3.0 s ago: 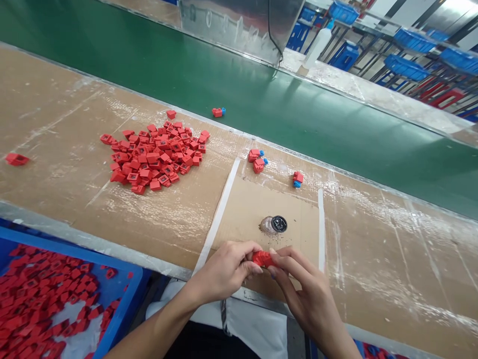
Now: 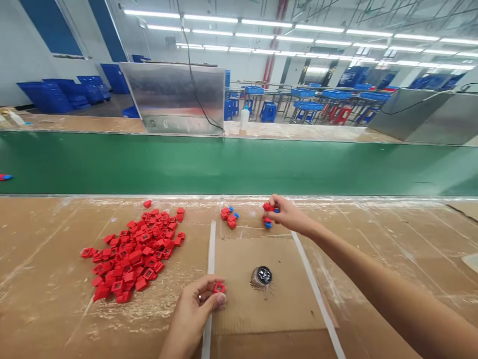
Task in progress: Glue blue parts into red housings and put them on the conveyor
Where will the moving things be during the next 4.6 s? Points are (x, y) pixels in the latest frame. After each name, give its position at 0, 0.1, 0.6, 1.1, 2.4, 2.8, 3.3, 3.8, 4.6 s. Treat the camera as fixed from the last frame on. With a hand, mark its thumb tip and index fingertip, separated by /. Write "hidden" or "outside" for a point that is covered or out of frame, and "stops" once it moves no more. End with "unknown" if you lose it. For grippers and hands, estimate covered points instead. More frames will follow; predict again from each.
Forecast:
red part with blue tip: (270, 207) (294, 229) (296, 289) (277, 296) (264, 300) (263, 300) (260, 300) (263, 291) (266, 331)
red square housing: (220, 289) (233, 291) (255, 305) (259, 317) (260, 317) (259, 316) (254, 313) (263, 325) (266, 332)
left hand: (227, 291)/(226, 282) (242, 299)/(239, 284) (263, 315)/(261, 299) (268, 329)/(266, 310) (268, 328)/(268, 314) (265, 327)/(266, 309) (260, 326)/(260, 307) (272, 341)/(270, 325) (273, 347)/(278, 326)
right hand: (264, 212)/(272, 208) (283, 231)/(294, 229) (306, 286)/(299, 269) (292, 290)/(283, 279) (285, 293)/(277, 284) (284, 294)/(278, 284) (285, 293)/(277, 284) (288, 279)/(284, 267) (288, 335)/(272, 316)

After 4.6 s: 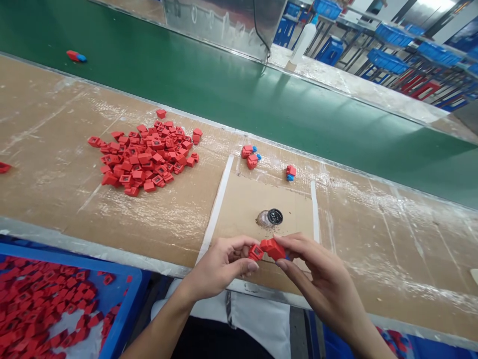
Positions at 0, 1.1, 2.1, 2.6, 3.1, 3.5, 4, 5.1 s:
red part with blue tip: (274, 249) (265, 255) (275, 252) hidden hidden hidden hidden hidden
red part with blue tip: (291, 173) (291, 173) (291, 173) (291, 173) (291, 173) (285, 164) (303, 190) (287, 225)
red square housing: hidden hidden hidden hidden hidden hidden (209, 202) (255, 243)
left hand: (261, 265)/(268, 253) (261, 266)/(269, 259) (244, 244)/(244, 228) (191, 153)/(190, 154) (187, 150)/(194, 158) (188, 193)/(189, 196) (215, 207)/(218, 203) (263, 252)/(264, 244)
right hand: (281, 260)/(272, 243) (272, 263)/(267, 265) (277, 258)/(268, 251) unknown

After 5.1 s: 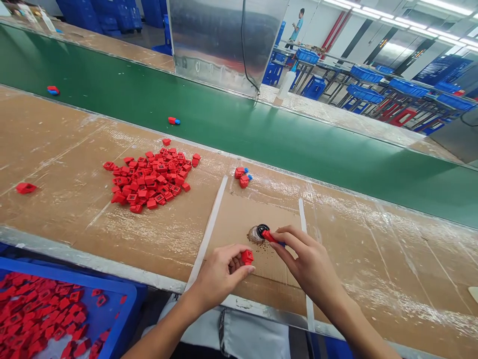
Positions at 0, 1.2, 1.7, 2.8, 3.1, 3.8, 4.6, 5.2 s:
red part with blue tip: (271, 237) (269, 236) (268, 235) (265, 235) (270, 230) (277, 231) (281, 260) (276, 232)
left hand: (254, 266)/(255, 259) (253, 264)/(255, 259) (253, 265)/(254, 259) (252, 264)/(254, 259) (252, 264)/(252, 261) (253, 272)/(255, 262) (253, 274)/(254, 269) (253, 273)/(254, 267)
right hand: (274, 241)/(268, 238) (274, 242)/(269, 239) (274, 240)/(268, 239) (273, 240)/(266, 240) (276, 234)/(271, 234) (280, 226)/(273, 224) (289, 257)/(275, 246) (279, 237)/(276, 230)

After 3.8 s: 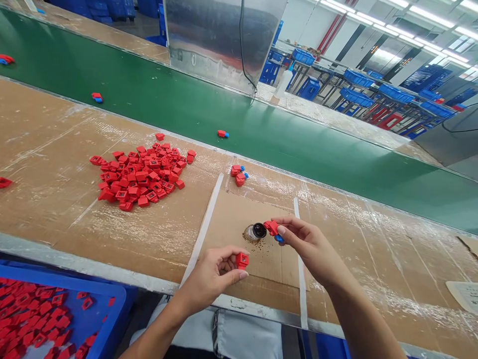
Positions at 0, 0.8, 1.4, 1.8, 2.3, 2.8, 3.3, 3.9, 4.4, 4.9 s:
red part with blue tip: (274, 230) (278, 260) (273, 232) (267, 236) (264, 236) (262, 235) (270, 232) (268, 251) (256, 264) (254, 267)
left hand: (248, 273)/(250, 262) (249, 274)/(249, 269) (249, 273)/(249, 267) (250, 273)/(250, 267) (249, 274)/(248, 270) (249, 273)/(248, 271) (248, 273)/(248, 271) (245, 274)/(252, 267) (246, 277)/(254, 273) (247, 278)/(254, 274)
right hand: (277, 226)/(270, 223) (286, 257)/(271, 246) (276, 236)/(272, 230) (272, 240)/(267, 238) (269, 242)/(264, 240) (268, 242)/(263, 239) (273, 239)/(269, 233) (274, 256)/(268, 242) (262, 271)/(255, 259) (259, 272)/(251, 260)

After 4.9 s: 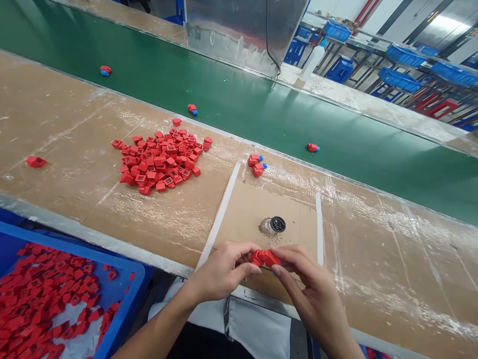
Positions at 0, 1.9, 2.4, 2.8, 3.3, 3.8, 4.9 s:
red part with blue tip: (312, 148) (312, 148) (312, 148) (337, 173) (319, 246) (301, 238) (279, 231)
red square housing: hidden hidden hidden (197, 183) (224, 213) (241, 228) (254, 250)
right hand: (276, 265)/(268, 252) outside (347, 160)/(348, 153) (353, 158)/(346, 161) (352, 252)/(338, 238) (324, 252)/(314, 233) (286, 235)/(279, 229)

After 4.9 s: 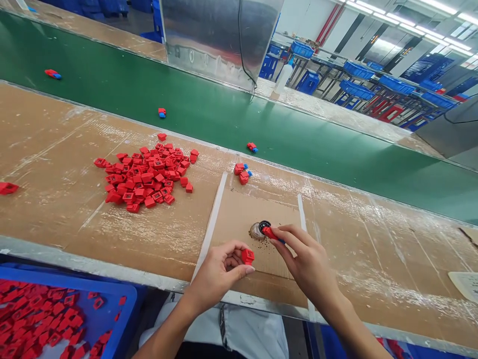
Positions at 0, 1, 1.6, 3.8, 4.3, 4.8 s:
red part with blue tip: (271, 234) (276, 232) (262, 259) hidden hidden hidden
red part with blue tip: (252, 148) (252, 148) (252, 148) (252, 148) (317, 156) (339, 206)
red square housing: hidden hidden hidden (185, 193) (180, 211) (215, 228)
left hand: (255, 267)/(253, 258) (252, 266)/(256, 259) (253, 269)/(261, 260) (185, 188)/(188, 190) (189, 209)/(186, 203) (221, 231)/(221, 224)
right hand: (275, 239)/(268, 233) (281, 238)/(276, 230) (267, 263)/(260, 253) unknown

